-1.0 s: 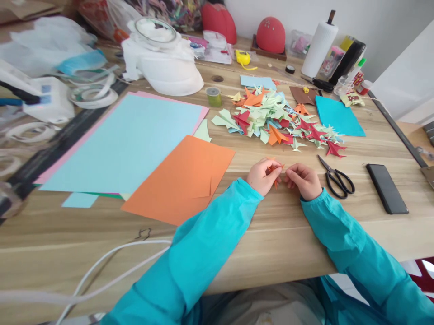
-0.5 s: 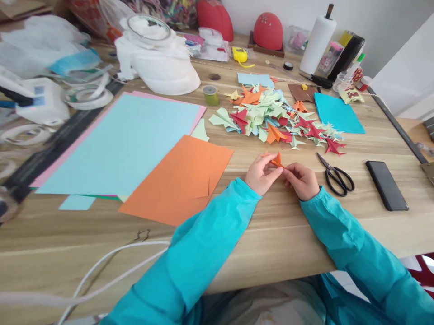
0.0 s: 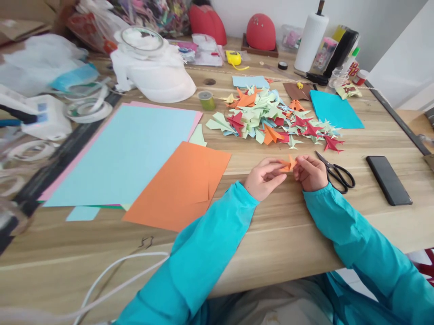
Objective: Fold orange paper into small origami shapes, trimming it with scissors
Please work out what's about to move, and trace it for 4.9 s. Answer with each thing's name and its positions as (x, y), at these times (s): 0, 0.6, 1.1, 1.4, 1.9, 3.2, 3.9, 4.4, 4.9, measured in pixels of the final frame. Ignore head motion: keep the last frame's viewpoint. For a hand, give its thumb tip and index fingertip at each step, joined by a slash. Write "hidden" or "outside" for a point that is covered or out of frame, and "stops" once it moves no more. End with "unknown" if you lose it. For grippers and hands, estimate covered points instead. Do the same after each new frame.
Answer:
small orange origami plane: (289, 165) (291, 178) (289, 177) (289, 177) (288, 176) (287, 170) (278, 170) (275, 171) (275, 173)
left hand: (288, 177)/(289, 170) (282, 175)/(280, 166) (284, 180)/(287, 172) (282, 176)/(286, 174) (279, 176)/(284, 174) (288, 182)/(294, 175) (284, 174)/(286, 165) (284, 174)/(285, 167) (286, 174)/(285, 170)
right hand: (298, 158)/(297, 161) (296, 165)/(295, 166) (294, 166)/(294, 168) (294, 166)/(294, 168) (294, 166)/(295, 168) (291, 164)/(288, 162) (285, 172)/(283, 170) (283, 173)/(284, 174) (286, 170)/(288, 172)

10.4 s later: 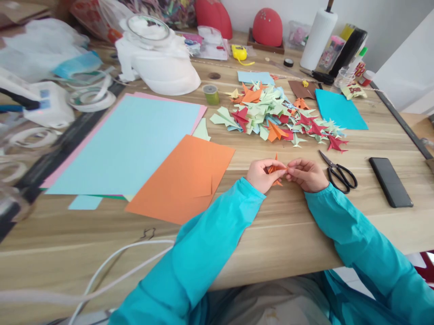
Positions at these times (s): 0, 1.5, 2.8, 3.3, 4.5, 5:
left hand: (289, 172)/(287, 169) (289, 172)/(286, 169) (289, 172)/(286, 169) (287, 170)/(283, 166) (287, 175)/(292, 160) (286, 167)/(281, 154)

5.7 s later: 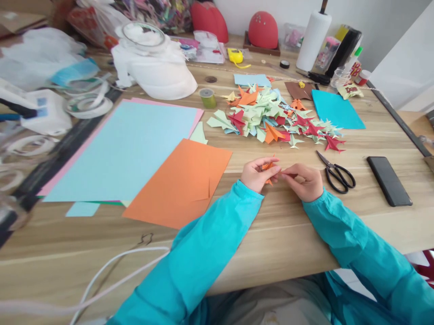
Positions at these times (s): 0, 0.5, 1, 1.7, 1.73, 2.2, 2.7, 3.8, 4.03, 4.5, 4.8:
small orange origami plane: (270, 169) (271, 168) (271, 169) (274, 170) (274, 170) (278, 169) (277, 167) (279, 163) stops
left hand: (283, 167)/(279, 159) (281, 172)/(282, 160) (282, 175)/(284, 160) (280, 177)/(287, 157) (280, 177)/(287, 156) (285, 177)/(288, 162) (283, 173)/(279, 150) (283, 172)/(287, 167) stops
right hand: (282, 176)/(280, 176) (281, 175)/(278, 169) (280, 178)/(276, 171) (280, 176)/(282, 176) (280, 176)/(283, 176) (284, 173)/(287, 173) (287, 172)/(288, 172) (286, 171)/(285, 172) (287, 170)/(286, 172) (289, 170)/(288, 169) (286, 171)/(284, 173)

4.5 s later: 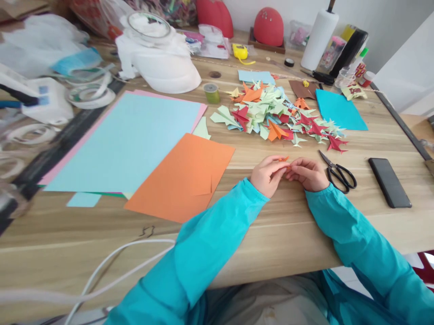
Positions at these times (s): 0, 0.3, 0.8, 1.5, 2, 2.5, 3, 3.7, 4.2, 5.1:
small orange origami plane: (284, 162) (283, 162) (283, 162) (283, 160) (282, 160) (282, 157) (279, 171) (277, 170) (277, 171) (282, 165)
left hand: (285, 168)/(291, 165) (285, 168)/(290, 165) (286, 169)/(291, 166) (285, 167)/(289, 164) (284, 167)/(289, 163) (286, 170)/(293, 159) (275, 151)/(277, 151) (281, 159)/(273, 154) (280, 159)/(273, 154) (281, 157)/(268, 158)
right hand: (292, 168)/(291, 167) (289, 169)/(287, 171) (288, 170)/(289, 172) (292, 168)/(289, 171) (292, 165)/(290, 169) (292, 164)/(291, 168) (291, 173)/(291, 177) (298, 165)/(298, 171) (290, 169)/(292, 172) (285, 171)/(287, 169)

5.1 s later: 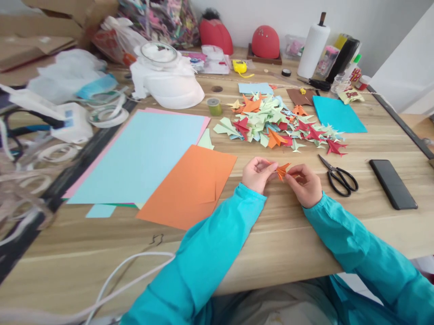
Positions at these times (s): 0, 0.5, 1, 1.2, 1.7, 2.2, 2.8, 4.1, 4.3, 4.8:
left hand: (280, 164)/(268, 165) (288, 173)/(286, 169) (289, 178)/(287, 169) (288, 178)/(287, 170) (288, 173)/(285, 169) (286, 171)/(287, 166) (288, 174)/(287, 170) (290, 176)/(287, 171) (289, 176)/(286, 171) (287, 173)/(283, 170)
right hand: (285, 176)/(287, 175) (289, 172)/(290, 171) (290, 175)/(290, 175) (287, 178)/(288, 173) (290, 173)/(293, 171) (290, 172)/(296, 168) (295, 172)/(294, 164) (288, 175)/(291, 171) stops

